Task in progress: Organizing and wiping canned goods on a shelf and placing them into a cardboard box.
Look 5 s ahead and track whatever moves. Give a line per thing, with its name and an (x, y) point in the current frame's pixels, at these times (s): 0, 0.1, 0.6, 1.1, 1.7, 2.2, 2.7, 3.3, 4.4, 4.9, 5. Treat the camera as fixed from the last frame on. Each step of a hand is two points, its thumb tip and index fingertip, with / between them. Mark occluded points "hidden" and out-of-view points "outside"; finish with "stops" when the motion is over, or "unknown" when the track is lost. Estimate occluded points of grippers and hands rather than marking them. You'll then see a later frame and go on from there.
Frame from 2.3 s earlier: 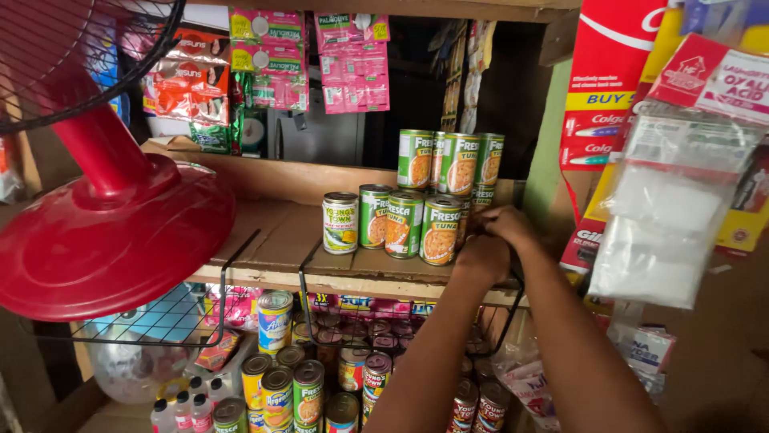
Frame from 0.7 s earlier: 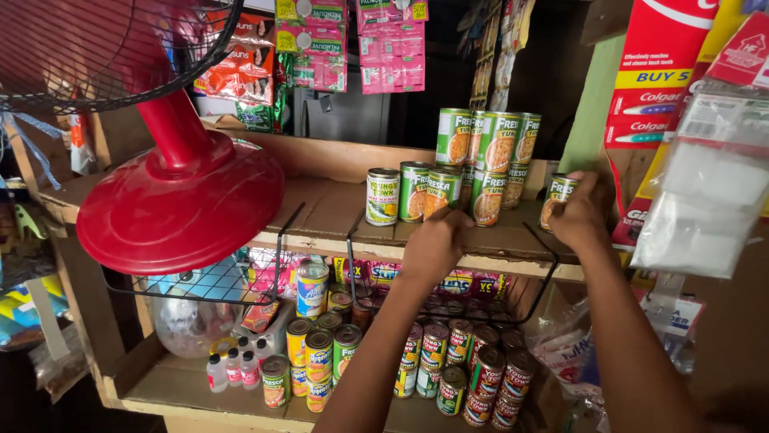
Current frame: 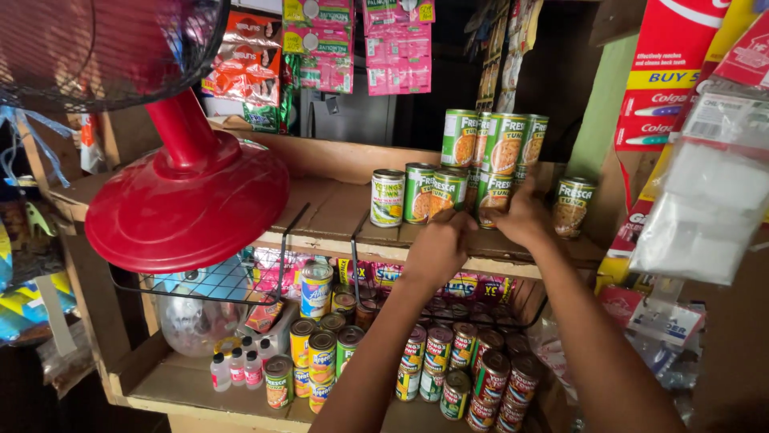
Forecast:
green Fresca tuna can: (448, 196) (448, 196) (448, 196) (448, 196) (448, 196) (448, 196) (448, 196) (448, 196) (463, 191) (459, 194) (457, 194)
green Fresca tuna can: (506, 144) (508, 144) (512, 141) (510, 140) (531, 137) stops
green Fresca tuna can: (495, 201) (496, 200) (501, 193) (501, 189) (521, 181) (524, 179) (522, 182) hidden hidden hidden hidden
green Fresca tuna can: hidden hidden hidden hidden hidden hidden (492, 187) (496, 185) (494, 201) (501, 200) (500, 198)
left hand: (461, 236)/(472, 225) (462, 237)/(470, 227) (477, 261)/(470, 257) (490, 253)/(483, 252) (505, 237)/(501, 238) (505, 236)/(502, 236) (501, 238)/(498, 240) (502, 235)/(501, 227) (469, 221)/(472, 170) stops
right hand: (483, 212)/(530, 173) (482, 212)/(517, 182) (490, 205)/(519, 186) (500, 202)/(520, 184) (498, 207)/(487, 197) (482, 198)/(486, 181) (487, 200)/(503, 192) (497, 178)/(524, 176) (495, 201)/(512, 178) (499, 201)/(530, 180) (500, 204)/(524, 185)

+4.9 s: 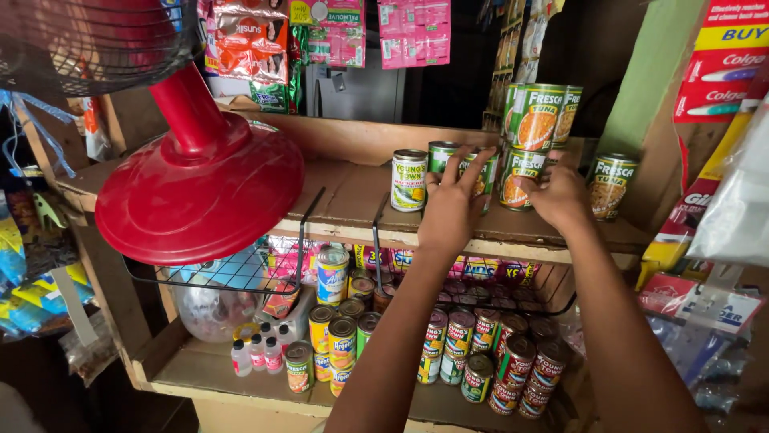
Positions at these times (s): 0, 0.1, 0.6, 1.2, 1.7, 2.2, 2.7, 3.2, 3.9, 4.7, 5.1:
white Young's Town can: (408, 180) (408, 180) (408, 180) (408, 180) (408, 180) (408, 180) (397, 174) (394, 177) (394, 169) (357, 165) (365, 169)
green Fresca tuna can: (609, 185) (609, 185) (586, 178) (555, 173) stops
left hand: (484, 200)/(491, 150) (483, 200)/(491, 149) (484, 205)/(487, 147) (497, 207)/(504, 150) (489, 206)/(484, 142) (413, 175)/(403, 127) (405, 178)/(379, 127) (410, 192)/(383, 141) (397, 181)/(391, 143) (382, 162)/(353, 124) (457, 189)/(461, 138)
right hand: (517, 180)/(550, 157) (518, 183)/(544, 162) (574, 188)/(594, 145) (540, 180)/(568, 146) (560, 160)/(589, 121) (480, 184)/(492, 147) (501, 195)/(493, 141) (501, 187)/(495, 147) (422, 203)/(404, 188) (475, 165)/(484, 151) (481, 176)/(472, 142)

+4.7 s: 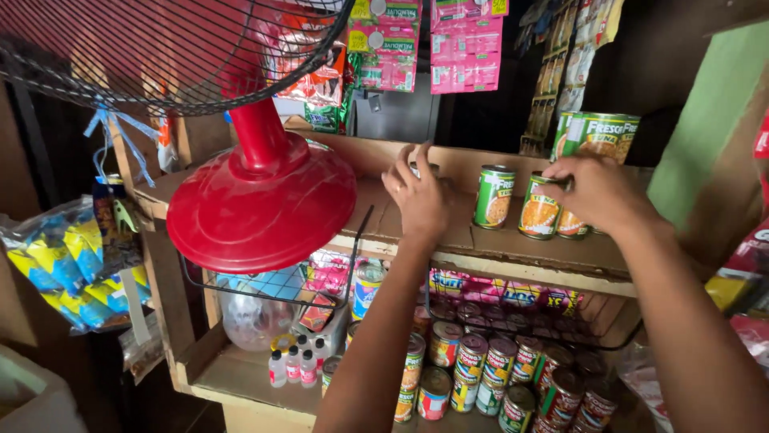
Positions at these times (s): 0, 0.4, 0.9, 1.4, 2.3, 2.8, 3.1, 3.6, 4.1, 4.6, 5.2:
green Fresca tuna can: (494, 197) (508, 183) (495, 169) (493, 174) stops
green Fresca tuna can: (542, 206) (538, 198) (524, 182) (530, 184) (524, 186) (548, 218) (543, 217) (525, 210) (523, 210) (507, 201) (497, 202)
green Fresca tuna can: (636, 200) (636, 200) (636, 200) (636, 200) (636, 200) (636, 200) (636, 200) (636, 200) (620, 206) stops
left hand: (443, 181)/(419, 143) (517, 212)/(526, 161) (496, 183)/(496, 154) (493, 170)/(505, 147) (523, 177)/(532, 166) (556, 193)/(555, 185) (553, 190)/(552, 183) (543, 216)/(529, 164) (540, 233)/(525, 188) (524, 231)/(493, 178) (514, 216)/(476, 165)
right hand: (541, 189)/(550, 174) (545, 200)/(538, 165) (538, 216)/(527, 176) (556, 184)/(544, 175) (526, 212)/(524, 210) (657, 176)/(659, 153) (592, 225)/(605, 221) (535, 219)/(536, 213) (618, 219)/(619, 196) (583, 225)/(576, 203) (525, 237)/(505, 226)

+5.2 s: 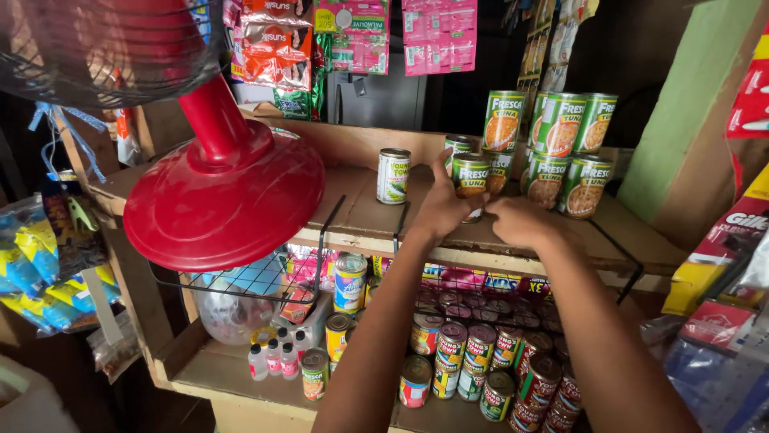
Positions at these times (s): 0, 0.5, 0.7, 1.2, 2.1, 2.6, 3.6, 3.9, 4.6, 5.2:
green Fresca tuna can: (470, 185) (474, 185) (475, 185) (474, 183) (513, 171) (525, 172) hidden hidden hidden hidden
left hand: (488, 199)/(451, 149) (494, 196)/(453, 148) (494, 198)/(452, 149) (493, 203)/(456, 146) (521, 192)/(485, 136) (523, 238)/(518, 188) outside outside outside outside
right hand: (502, 220)/(484, 209) (492, 207)/(488, 209) (485, 205)/(482, 205) (489, 202)/(491, 201) (523, 205)/(527, 207) (558, 222)/(557, 199) outside outside outside outside

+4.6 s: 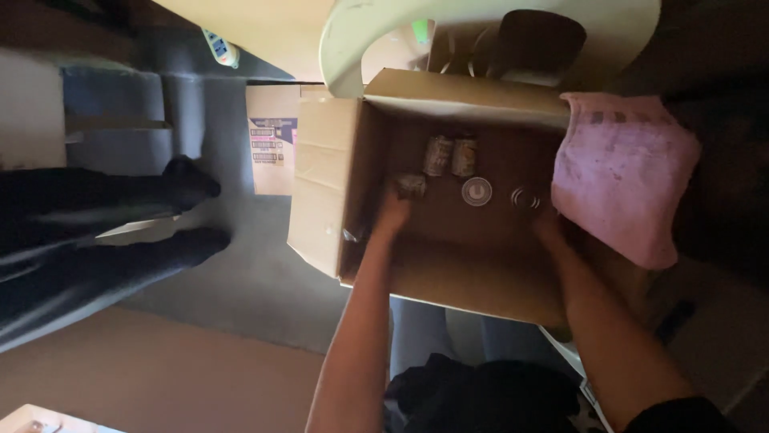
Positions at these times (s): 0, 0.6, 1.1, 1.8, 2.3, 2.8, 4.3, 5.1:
small flat red can: (526, 200) (464, 236) (482, 265) hidden hidden hidden (641, 312) (651, 222)
pink cloth: (622, 174) (622, 174) (567, 228) (611, 316) (565, 224) (625, 271) (625, 244) (740, 196)
left hand: (407, 194)/(395, 174) (430, 219)/(427, 206) (457, 240)/(471, 233) (559, 236)/(576, 224) (576, 230)/(544, 183) (613, 293)/(651, 204) (639, 347)/(687, 240) (671, 263)/(676, 167)
right hand: (507, 217)/(505, 208) (459, 246)/(465, 236) (565, 258)/(569, 238) (594, 262)/(596, 240) (572, 238)/(556, 228) (679, 242)/(650, 208) (667, 223)/(633, 192) (748, 194)/(728, 168)

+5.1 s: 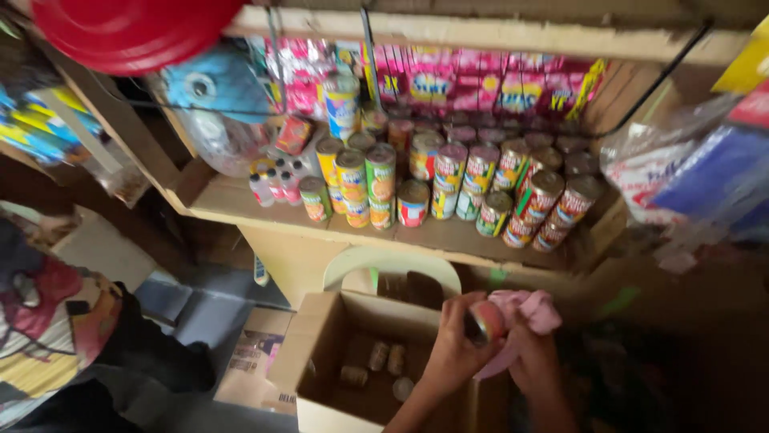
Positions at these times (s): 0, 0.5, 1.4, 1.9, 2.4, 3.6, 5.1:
small flat red can: (484, 322) (480, 225) outside outside outside stops
pink cloth: (526, 319) (548, 228) (544, 4) (638, 18) (638, 18) (638, 18) (611, 32)
left hand: (497, 343)/(472, 285) (494, 219)/(479, 173) outside outside outside outside outside
right hand: (515, 308)/(509, 300) (536, 247)/(541, 213) outside outside outside outside outside

